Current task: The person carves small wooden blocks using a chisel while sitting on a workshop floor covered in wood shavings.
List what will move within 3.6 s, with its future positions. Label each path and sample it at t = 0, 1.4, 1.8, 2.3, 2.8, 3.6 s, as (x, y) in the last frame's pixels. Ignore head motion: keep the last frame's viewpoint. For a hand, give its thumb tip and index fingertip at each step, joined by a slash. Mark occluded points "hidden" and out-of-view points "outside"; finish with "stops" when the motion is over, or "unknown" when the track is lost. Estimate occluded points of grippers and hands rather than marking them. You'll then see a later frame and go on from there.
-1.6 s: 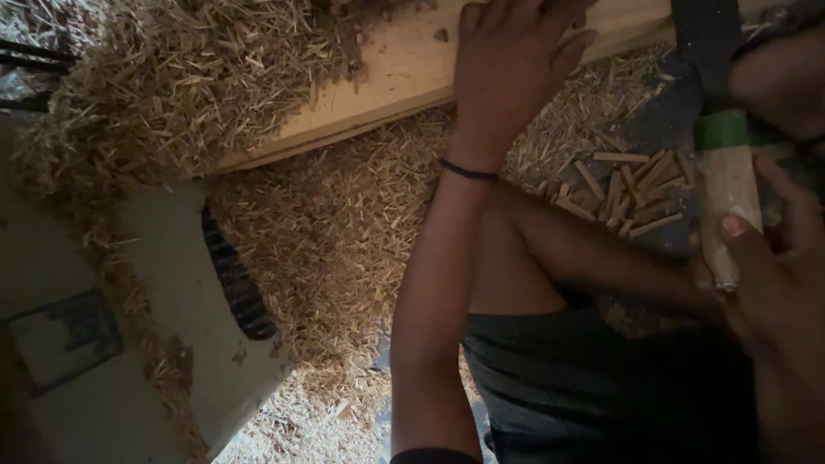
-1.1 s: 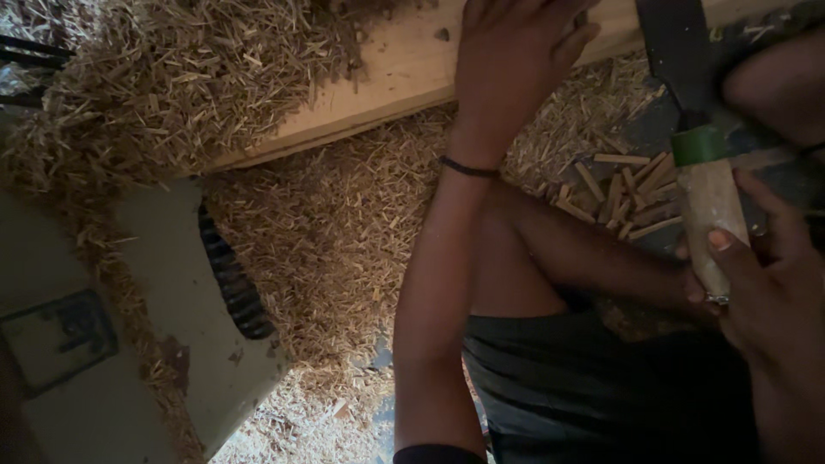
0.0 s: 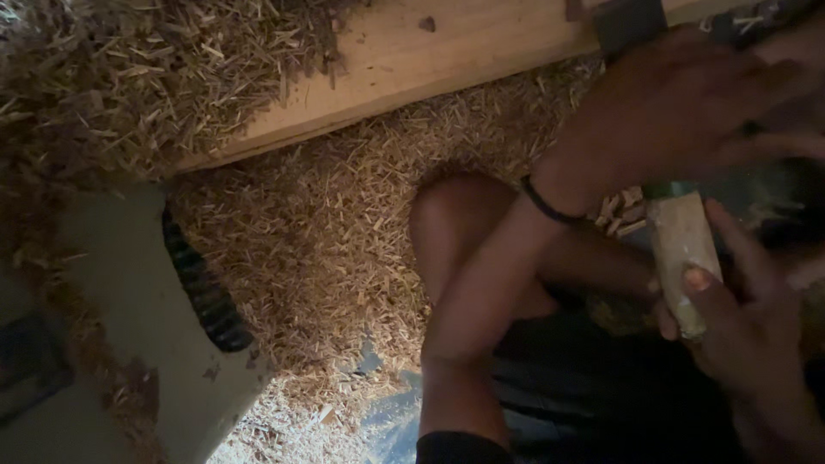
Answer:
left hand: (793, 147)/(796, 70) (769, 128)/(737, 104) (767, 125)/(739, 104) (763, 131)/(742, 104) (767, 128)/(745, 102) (760, 122)/(735, 102)

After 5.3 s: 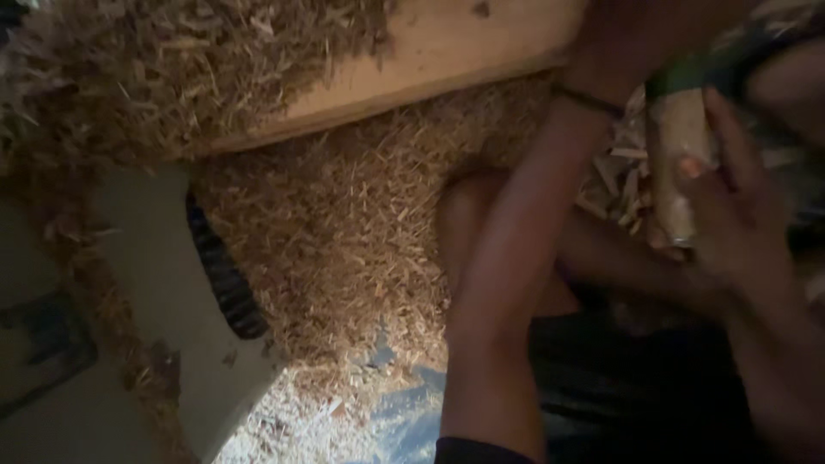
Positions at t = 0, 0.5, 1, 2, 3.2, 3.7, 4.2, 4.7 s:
chisel with wooden handle and green collar: (675, 80) (778, 166) (765, 175) (749, 179) (708, 147) (712, 86) (811, 135) (759, 177)
left hand: (769, 6)/outside outside outside outside (799, 57)/(824, 21) unknown
right hand: (685, 158)/(724, 99) (802, 235)/(786, 229) (784, 252)/(816, 206) (786, 256)/(801, 211) (702, 249)/(739, 177) (678, 170)/(732, 100) (808, 212)/outside (781, 247)/(782, 211)

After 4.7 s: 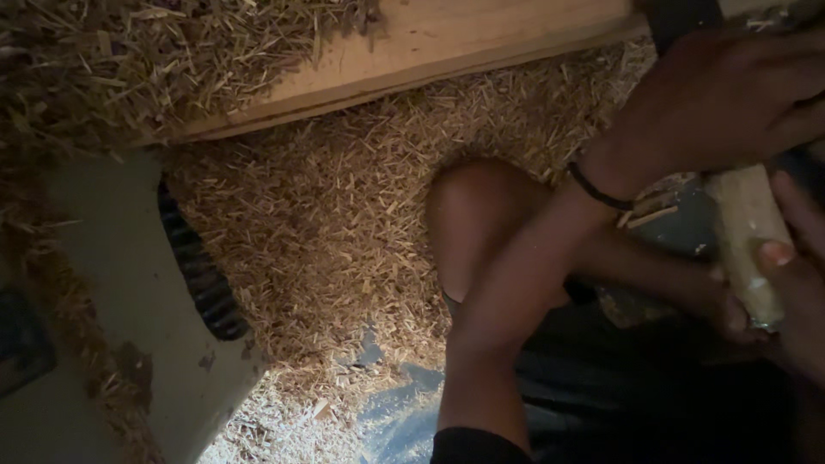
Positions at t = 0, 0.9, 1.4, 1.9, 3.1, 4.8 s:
chisel with wooden handle and green collar: (734, 170) (704, 157) (696, 108) (704, 58) (802, 144) (721, 169)
left hand: outside (798, 74)/outside unknown
right hand: (757, 238)/(756, 203) (717, 244)/(750, 181) (701, 201)/(741, 141) (693, 144)/(740, 84) (790, 247)/outside (740, 252)/(761, 192)

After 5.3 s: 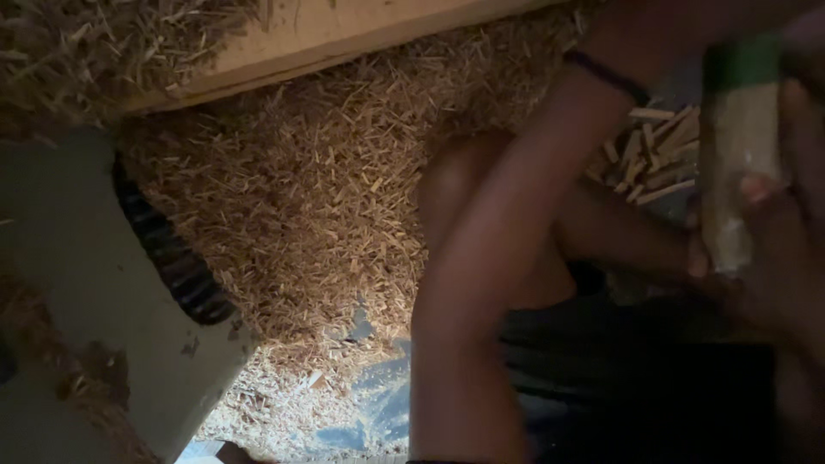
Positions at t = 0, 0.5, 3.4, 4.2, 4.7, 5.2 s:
chisel with wooden handle and green collar: (744, 64) (707, 58) (693, 21) outside outside (748, 148)
right hand: (743, 182)/(783, 96) (726, 159)/(759, 99) (703, 102)/(741, 41) (813, 219)/(775, 244) (811, 213)/(796, 208) (781, 210)/(794, 161)

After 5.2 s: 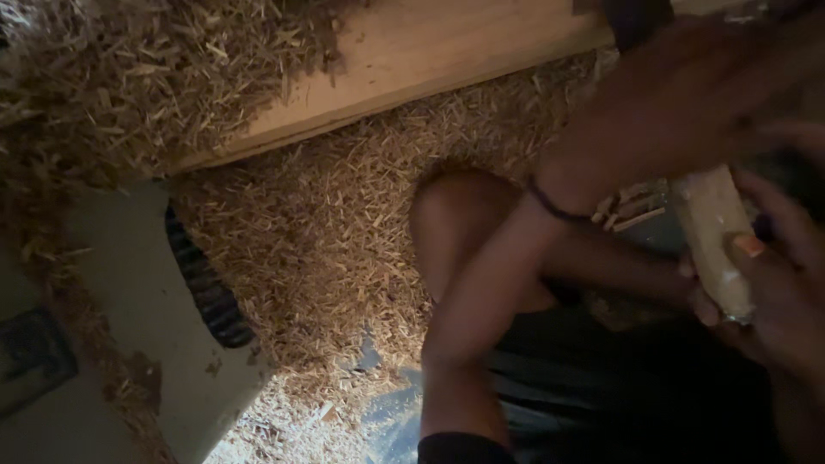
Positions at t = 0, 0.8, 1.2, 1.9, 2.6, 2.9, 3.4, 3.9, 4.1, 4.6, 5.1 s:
chisel with wooden handle and green collar: (697, 171) (675, 162) (667, 151) (630, 67) (810, 119) (823, 118) (783, 132) (785, 134) (783, 134) (718, 147) (682, 150)
small narrow wooden block: (580, 6) hidden hidden hidden outside outside outside outside outside outside hidden
left hand: (802, 121)/(809, 24) (752, 103)/(772, 78) (747, 82)/(762, 64) unknown
right hand: (728, 225)/(743, 180) (718, 237)/(726, 184) (686, 228)/(712, 172) (637, 148)/(663, 82) (773, 225)/(748, 235) (778, 219)/(765, 229) (772, 225)/(818, 172) (777, 232)/(820, 177) (772, 232)/(822, 174) (745, 241)/(766, 184) (713, 245)/(738, 186)

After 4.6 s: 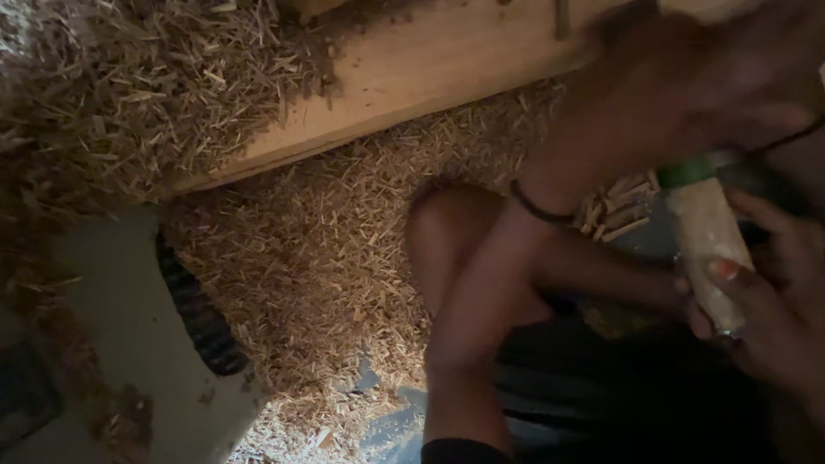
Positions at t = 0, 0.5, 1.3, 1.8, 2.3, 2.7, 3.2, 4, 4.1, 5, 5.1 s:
chisel with wooden handle and green collar: (685, 171) (652, 175) (640, 158) (635, 117) (602, 65) outside (731, 179) (793, 191) (790, 189) (799, 208) (798, 216)
left hand: (787, 112)/outside (738, 114)/(727, 79) (708, 72)/(710, 49) unknown
right hand: (711, 258)/(729, 204) (683, 262)/(704, 207) (642, 248)/(654, 221) (636, 211)/(669, 171) (622, 146)/(646, 102) (740, 242)/(779, 203) (711, 252)/(740, 221) (749, 264)/(791, 238) (747, 272)/(774, 256) (751, 287)/(798, 265) (747, 289)/(792, 265)

